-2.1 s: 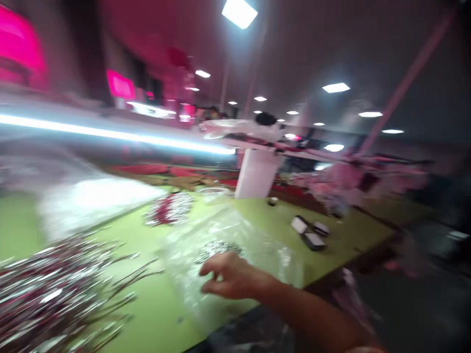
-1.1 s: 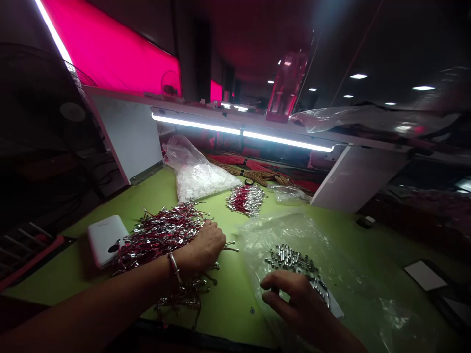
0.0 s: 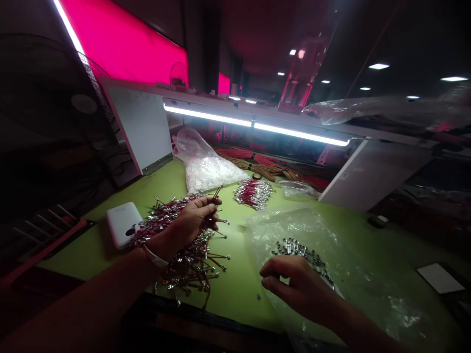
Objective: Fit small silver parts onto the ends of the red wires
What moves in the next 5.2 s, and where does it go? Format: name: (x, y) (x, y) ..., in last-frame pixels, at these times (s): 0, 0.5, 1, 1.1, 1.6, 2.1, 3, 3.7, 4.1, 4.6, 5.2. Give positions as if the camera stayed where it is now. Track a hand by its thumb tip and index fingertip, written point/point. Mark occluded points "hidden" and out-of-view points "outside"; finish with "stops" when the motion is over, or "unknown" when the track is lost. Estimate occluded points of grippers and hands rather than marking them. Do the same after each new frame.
small bunch of red wires with metal ends: (210, 204) (188, 238) (216, 237) (214, 235) (215, 230) (214, 230) (181, 219) (227, 261) (244, 307) (241, 302) (249, 281)
left hand: (220, 207)/(221, 204) (199, 233)/(198, 235) (217, 240)/(223, 241) (213, 236)/(218, 240) (212, 236)/(219, 232) (215, 233)/(220, 236) (189, 211)/(188, 217) (238, 258)/(234, 268) (263, 312)/(270, 315) (254, 286)/(257, 301) (262, 284)/(263, 289)
right hand: (264, 280)/(262, 281) (205, 263)/(211, 260) (226, 236)/(227, 245) (224, 234)/(225, 238) (232, 242)/(233, 247) (224, 236)/(225, 244) (199, 263)/(206, 274) (230, 281)/(232, 286) (251, 327)/(241, 283) (281, 330)/(265, 279) (290, 268)/(282, 272)

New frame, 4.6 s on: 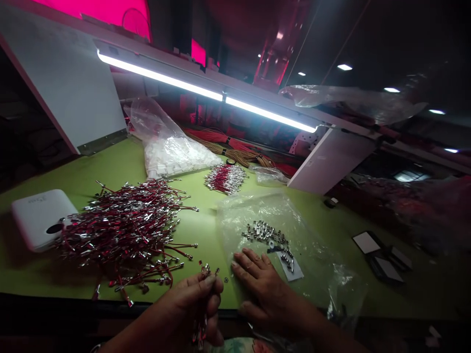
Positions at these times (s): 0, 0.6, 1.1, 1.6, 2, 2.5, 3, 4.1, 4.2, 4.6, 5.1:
small bunch of red wires with metal ends: (204, 294) (215, 270) (218, 267) (217, 275) (216, 270) (215, 270) (219, 277) (219, 282) (218, 273) (218, 272) (217, 280)
small silver cylindrical part: hidden hidden (245, 260) (232, 275) (233, 271) (232, 266) (237, 278) (241, 296) (236, 279) (236, 278) (238, 287)
small silver cylindrical part: hidden hidden hidden hidden hidden hidden (224, 270) (227, 282) (228, 271) (229, 270) (232, 279)
small silver cylindrical part: hidden hidden hidden hidden hidden hidden hidden hidden hidden (240, 229) (225, 273)
left hand: (218, 276)/(221, 289) (228, 272)/(229, 276) (231, 267)/(230, 279) (233, 276)/(228, 292) (228, 269)/(229, 284) (224, 271)/(225, 282) (228, 278)/(230, 291) (228, 276)/(221, 297) (228, 270)/(225, 281) (225, 271)/(222, 277) (226, 277)/(219, 289)
right hand: (245, 310)/(232, 265) (258, 251)/(250, 257) (246, 248)/(250, 257) (234, 270)/(237, 278) (240, 265)/(236, 266) (246, 246)/(245, 249) (223, 267)/(229, 268) (228, 280)/(234, 287) (237, 256)/(238, 261) (249, 239)/(242, 240) (225, 263)/(231, 269)

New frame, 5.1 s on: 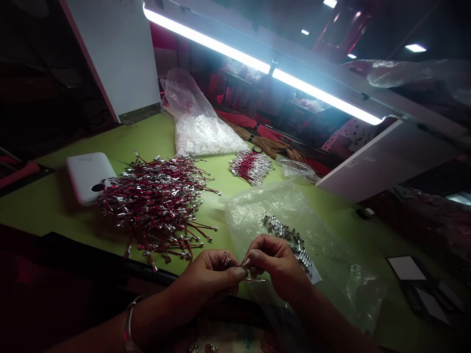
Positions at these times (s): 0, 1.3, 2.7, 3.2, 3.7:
small silver cylindrical part: (258, 280) (253, 281) (243, 284) (247, 274) (250, 277)
small silver cylindrical part: hidden (262, 234) (248, 253) (247, 247) (247, 247)
left hand: (248, 268)/(237, 276) (247, 257)/(235, 269) (240, 259)/(235, 275) (233, 254)/(230, 265) (234, 254)/(229, 267)
right hand: (248, 253)/(252, 259) (261, 227)/(261, 233) (263, 247)/(257, 247) (274, 231)/(270, 229) (266, 226)/(263, 226)

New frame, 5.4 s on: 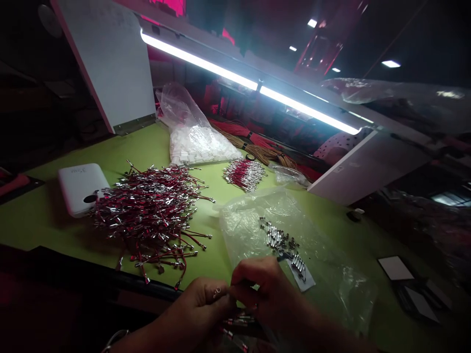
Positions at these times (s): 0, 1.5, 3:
small bunch of red wires with metal ends: (230, 306) (230, 310) (235, 294)
left hand: (244, 299)/(239, 327) (239, 291)/(233, 320) (239, 287)/(236, 312)
right hand: (234, 291)/(238, 299) (231, 283)/(234, 294) (243, 269)/(237, 272)

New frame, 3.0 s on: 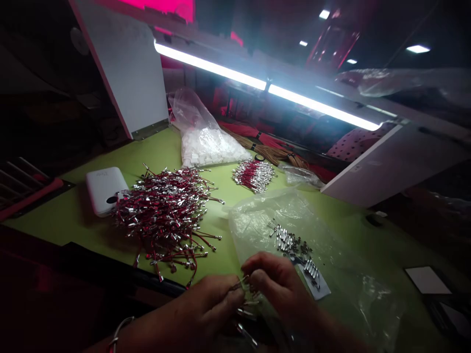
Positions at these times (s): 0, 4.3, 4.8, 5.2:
thick bunch of red wires with metal ends: hidden (165, 167) (146, 162) (140, 167)
left hand: (248, 290)/(245, 316) (169, 175)/(167, 180) (157, 170)/(156, 175) (153, 174)/(153, 176)

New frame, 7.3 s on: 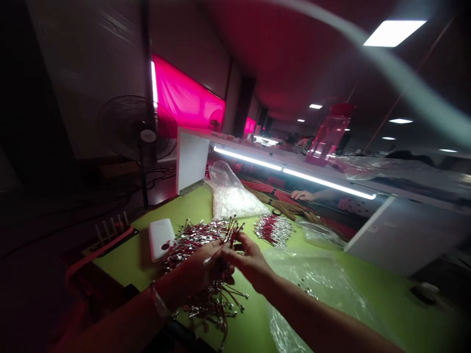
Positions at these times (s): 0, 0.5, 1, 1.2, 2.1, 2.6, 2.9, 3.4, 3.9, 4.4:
thick bunch of red wires with metal ends: (229, 245) (243, 271) (246, 279) (247, 277) (256, 304) outside outside outside outside outside
left hand: (237, 246)/(237, 248) (251, 270)/(248, 276) (254, 269)/(249, 275) (257, 274)/(254, 281) (267, 301)/(268, 309) outside outside outside outside outside
right hand: (221, 249)/(225, 242) (244, 290)/(248, 278) (244, 324)/(240, 321) (244, 328)/(246, 335) (263, 295)/(270, 297) (262, 309)/(255, 311) (264, 311)/(256, 305) (258, 329)/(248, 312) (254, 341)/(239, 321) (273, 338)/(259, 307)

